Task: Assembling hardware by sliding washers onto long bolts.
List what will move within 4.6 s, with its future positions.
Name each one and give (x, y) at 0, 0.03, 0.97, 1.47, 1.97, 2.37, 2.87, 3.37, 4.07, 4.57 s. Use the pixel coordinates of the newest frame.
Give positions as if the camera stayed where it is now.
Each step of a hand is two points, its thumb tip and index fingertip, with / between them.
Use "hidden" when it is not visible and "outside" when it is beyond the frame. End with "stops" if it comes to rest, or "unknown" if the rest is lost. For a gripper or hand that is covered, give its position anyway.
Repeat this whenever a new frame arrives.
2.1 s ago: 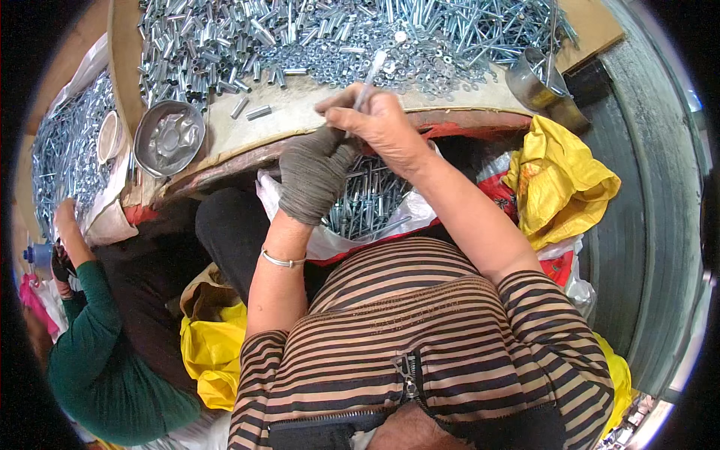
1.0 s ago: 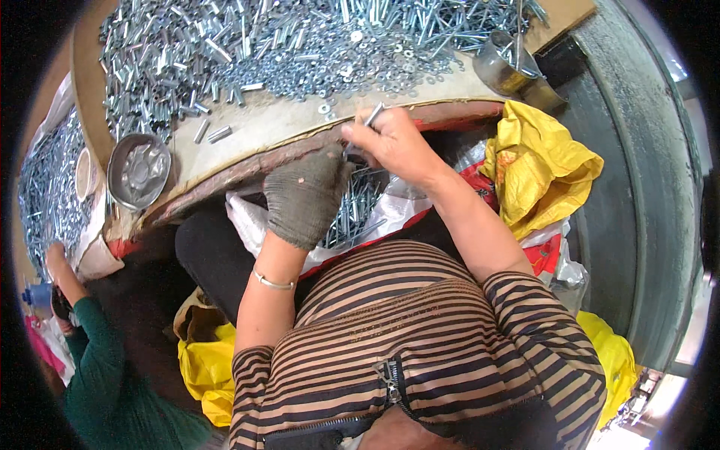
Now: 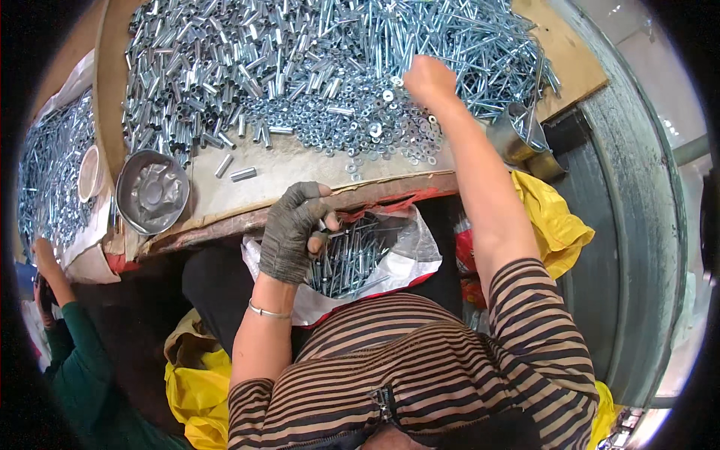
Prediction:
long steel bolt: hidden hidden (362, 196) (364, 213) (309, 191) (288, 179) (293, 178) (315, 176) (339, 181) (340, 181)
short metal sleeve: (323, 224) (320, 224) (301, 204) (345, 212) (329, 211) (318, 211) (325, 216) (339, 224) hidden hidden
left hand: (322, 203)/(325, 192) (319, 200)/(323, 191) (290, 197)/(316, 175) (329, 207)/(340, 203) (340, 207)/(341, 215) (319, 192)/(326, 196) (321, 192)/(328, 200) (341, 201)/(341, 218) (360, 214)/(356, 228) (361, 218)/(357, 227)
right hand: (413, 78)/(416, 75) (418, 72)/(421, 71) (388, 212)/(382, 207) (376, 222)/(374, 209) (330, 200)/(334, 176) (402, 146)/(388, 137) (416, 147)/(414, 141) (408, 154)/(408, 147) (411, 159)/(414, 151) (412, 160)/(415, 156)

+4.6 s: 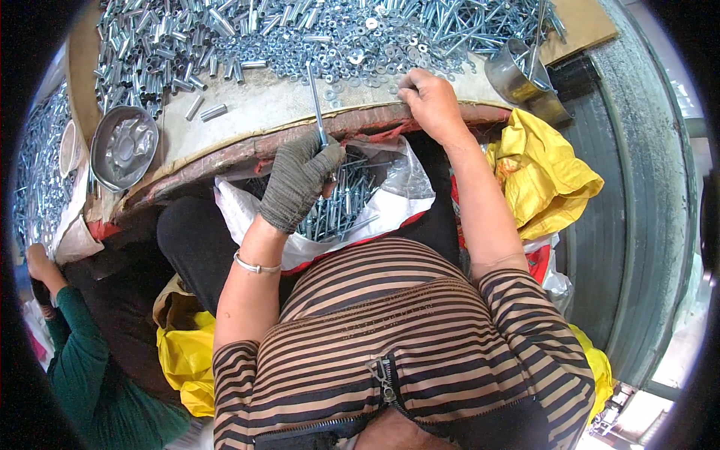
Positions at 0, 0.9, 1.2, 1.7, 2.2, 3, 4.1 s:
long steel bolt: (318, 110) (337, 121) (347, 132) (316, 105) (324, 107) (364, 105) (329, 117)
small steel washer: hidden (371, 80) (368, 100) (313, 129) (320, 134) hidden hidden
left hand: (342, 149)/(339, 161) (337, 158)/(325, 157) (338, 166)/(323, 160) (330, 146)/(324, 148) (328, 152)/(322, 156) (348, 150)/(343, 142) (328, 157)/(314, 145)
right hand: (402, 92)/(406, 88) (378, 75)/(370, 71) (375, 92)/(366, 88) (345, 69)/(339, 65) (346, 54)/(338, 58) (382, 92)/(378, 58) (344, 102)/(315, 92)

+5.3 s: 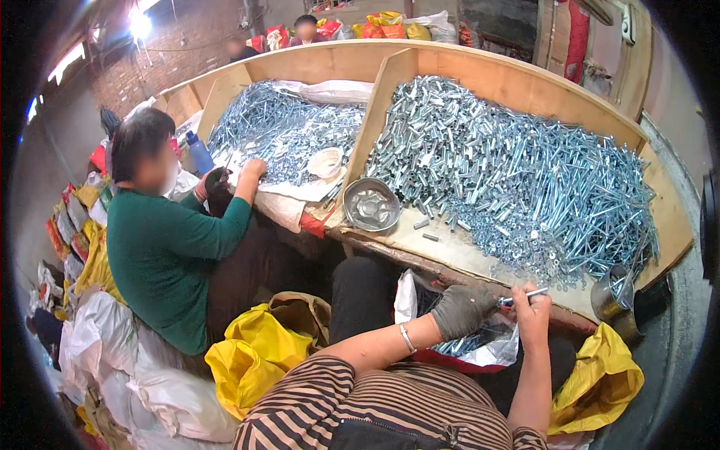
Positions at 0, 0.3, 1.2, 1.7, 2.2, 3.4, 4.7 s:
long steel bolt: (522, 296) (528, 313) hidden hidden hidden hidden hidden
short metal sleeve: (422, 224) (422, 224) hidden hidden (460, 259) hidden (479, 265)
short metal sleeve: (431, 237) (431, 237) hidden hidden (451, 266) hidden (460, 284)
left hand: (496, 308)/(495, 304) (504, 326)/(503, 316) (414, 221)/(408, 222) (447, 233)/(452, 233) (454, 237)/(469, 245) (481, 262)/(485, 267) (468, 256)/(484, 258)
right hand: (515, 289)/(517, 305) (513, 313)/(518, 324) (511, 306)/(513, 306) (510, 309)/(509, 308) (532, 248)/(529, 254) (564, 262)/(564, 263) (536, 282)/(524, 282)

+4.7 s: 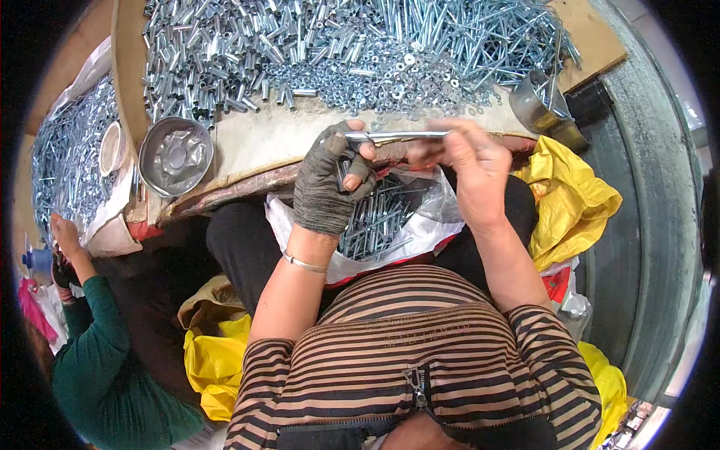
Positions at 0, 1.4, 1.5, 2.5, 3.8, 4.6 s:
long steel bolt: (405, 135) (324, 123) (323, 123) (362, 123) (340, 127) (414, 134)
left hand: (331, 135)/(355, 123) (352, 137)/(356, 153) (351, 138)/(355, 153) (376, 163)/(370, 170) (362, 152)/(355, 159) (401, 178)/(397, 163)
right hand: (457, 131)/(436, 133) (417, 115)/(419, 111) (416, 117)/(419, 111) (414, 123)/(417, 114) (361, 111)/(361, 104) (416, 127)/(415, 121)

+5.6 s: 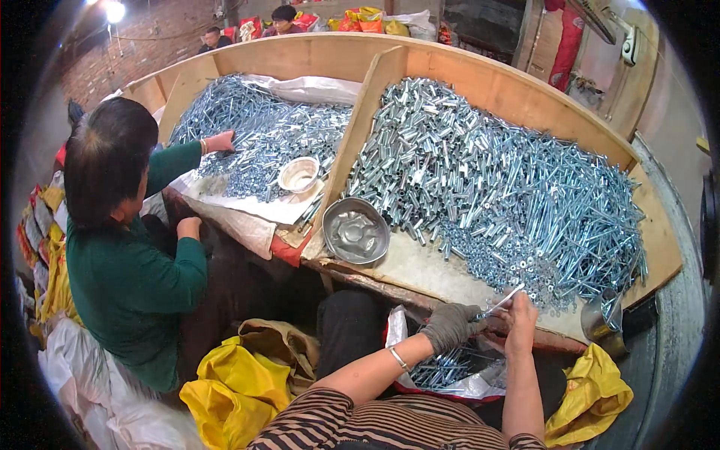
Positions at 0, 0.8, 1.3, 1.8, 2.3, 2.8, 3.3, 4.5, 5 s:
long steel bolt: (498, 305) (520, 348) (465, 299) hidden hidden hidden hidden hidden hidden
long steel bolt: hidden hidden hidden hidden hidden hidden hidden (487, 282) (495, 306)
short metal sleeve: hidden hidden hidden hidden hidden (434, 298) (435, 296) (430, 292) (446, 309)
left hand: (487, 325)/(477, 317) (494, 370)/(494, 360) (477, 308)/(475, 307) (457, 282)/(462, 286) (450, 271)/(457, 277) (440, 265)/(447, 266) (442, 265)/(449, 270) (432, 263)/(448, 262) (462, 283)/(474, 290)
right hand: (520, 291)/(504, 294) (509, 349)/(512, 357) (495, 292)/(497, 294) (497, 247)/(507, 243) (491, 260)/(496, 255) (456, 259)/(460, 257) (521, 216)/(523, 220) (480, 305)/(481, 301) (508, 319)/(504, 314)

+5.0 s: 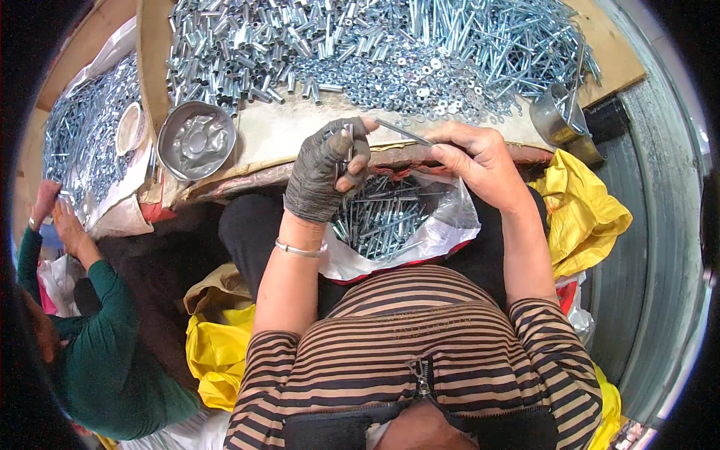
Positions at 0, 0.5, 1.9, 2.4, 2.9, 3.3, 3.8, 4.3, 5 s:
long steel bolt: (409, 136) (413, 171) (346, 119) (345, 119) (361, 124) (395, 133) (409, 145) (368, 117) (358, 105)
left hand: (342, 126)/(370, 126) (392, 177)/(393, 174) (372, 138)/(376, 146) (375, 140)/(377, 153) (389, 156)/(385, 167) (387, 170)/(378, 166) (385, 175)/(378, 168) (381, 154)/(372, 147) (376, 138)/(370, 138)
right hand: (436, 150)/(428, 142) (446, 180)/(439, 172) (432, 117)/(441, 114) (427, 119)/(436, 112) (425, 124)/(431, 115) (431, 117)/(436, 118) (435, 111)/(427, 114) (383, 134)/(384, 123) (353, 96)/(358, 93)

